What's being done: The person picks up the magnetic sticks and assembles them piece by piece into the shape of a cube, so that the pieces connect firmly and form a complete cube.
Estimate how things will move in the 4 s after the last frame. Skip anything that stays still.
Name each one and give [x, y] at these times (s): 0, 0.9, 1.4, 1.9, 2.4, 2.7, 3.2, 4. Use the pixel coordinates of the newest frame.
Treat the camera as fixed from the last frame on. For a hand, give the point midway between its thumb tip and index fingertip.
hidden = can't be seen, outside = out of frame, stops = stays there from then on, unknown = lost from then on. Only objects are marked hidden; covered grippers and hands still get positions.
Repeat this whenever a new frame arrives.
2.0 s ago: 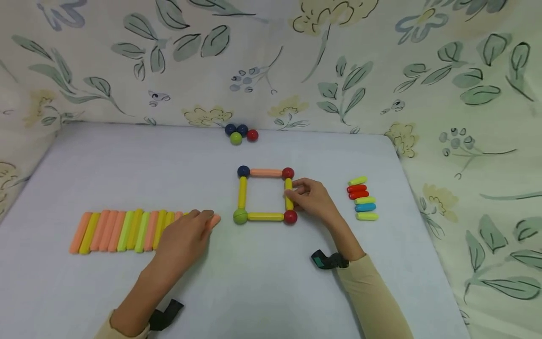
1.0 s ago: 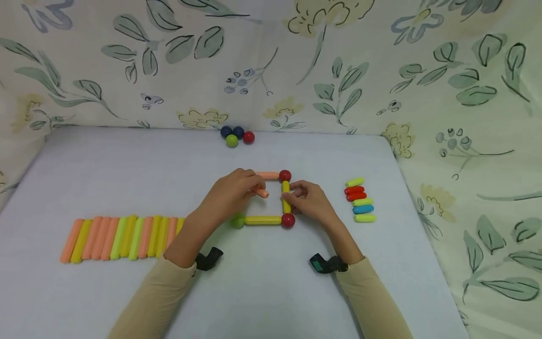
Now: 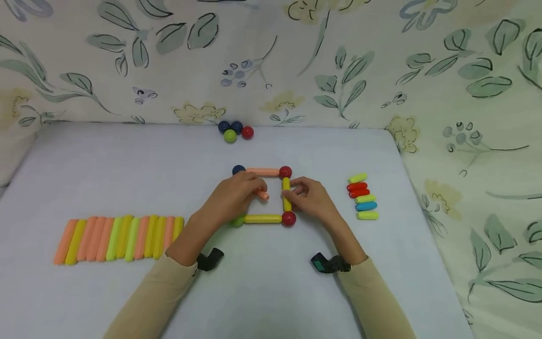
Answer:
left hand: [261, 195] [259, 195] [262, 195] [256, 182] [234, 187] stops
right hand: [284, 189] [285, 190] [285, 190] [285, 189] [285, 189] [290, 186] [332, 170] [349, 171]

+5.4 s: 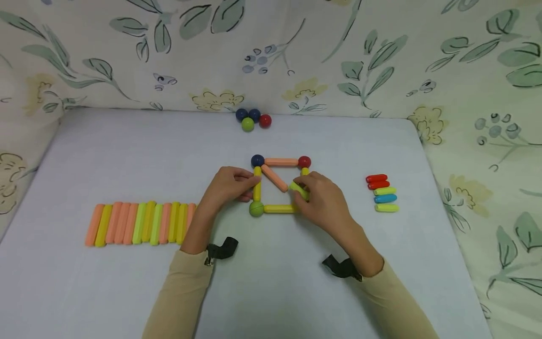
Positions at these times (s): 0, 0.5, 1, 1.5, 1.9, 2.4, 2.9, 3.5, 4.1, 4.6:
left hand: [256, 180] [256, 180] [256, 181] [256, 180] [256, 180] [256, 180] [256, 180] [257, 179] [254, 177] [216, 197]
right hand: [294, 187] [290, 190] [291, 196] [294, 196] [294, 195] [291, 195] [291, 193] [308, 181] stops

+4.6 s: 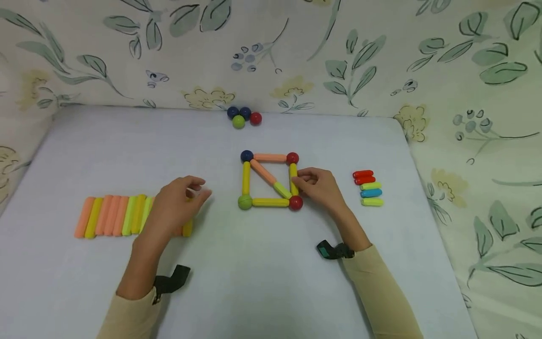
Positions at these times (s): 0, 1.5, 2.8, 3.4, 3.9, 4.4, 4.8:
long yellow magnetic stick: [188, 227] [205, 208] [246, 144] stops
left hand: [206, 190] [201, 216] [246, 143] [246, 145] [245, 146] [198, 181] [189, 204]

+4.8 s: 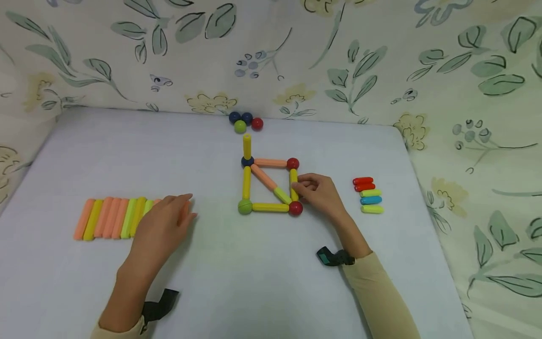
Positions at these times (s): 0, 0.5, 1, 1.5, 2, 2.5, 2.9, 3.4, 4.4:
long pink magnetic stick: [190, 212] [195, 215] [236, 188] [290, 149] [296, 146] [298, 151] stops
left hand: [190, 207] [197, 217] [239, 187] [293, 149] [300, 143] [302, 148] [302, 148] [299, 149] [183, 206]

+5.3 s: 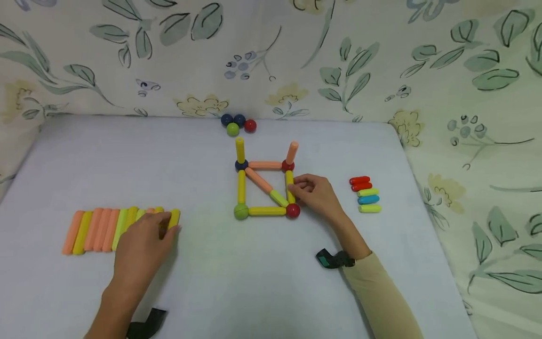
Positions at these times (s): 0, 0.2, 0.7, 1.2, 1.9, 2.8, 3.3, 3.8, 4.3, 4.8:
long yellow magnetic stick: [173, 223] [178, 222] [233, 199] [295, 194] [299, 202] stops
long yellow magnetic stick: [158, 210] [158, 210] [158, 210] [158, 210] [158, 210] [158, 210] [158, 219] [157, 225] [161, 222] [169, 222]
left hand: [171, 226] [175, 225] [234, 201] [300, 196] [302, 203] [253, 203] [197, 209] [157, 221] [160, 225] [168, 224]

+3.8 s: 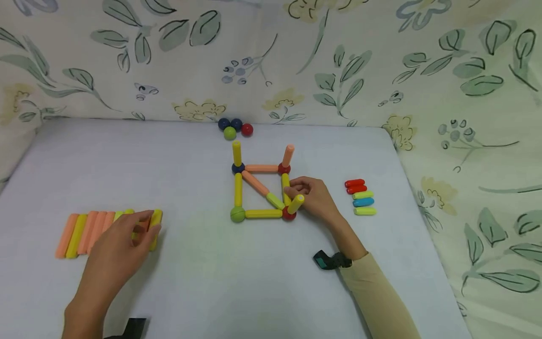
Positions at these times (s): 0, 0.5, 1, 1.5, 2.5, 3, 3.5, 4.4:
long yellow magnetic stick: [155, 226] [159, 223] [167, 223] [185, 210] [241, 199] [237, 203] [236, 205] [231, 202]
left hand: [154, 223] [157, 228] [164, 226] [185, 210] [239, 204] [237, 208] stops

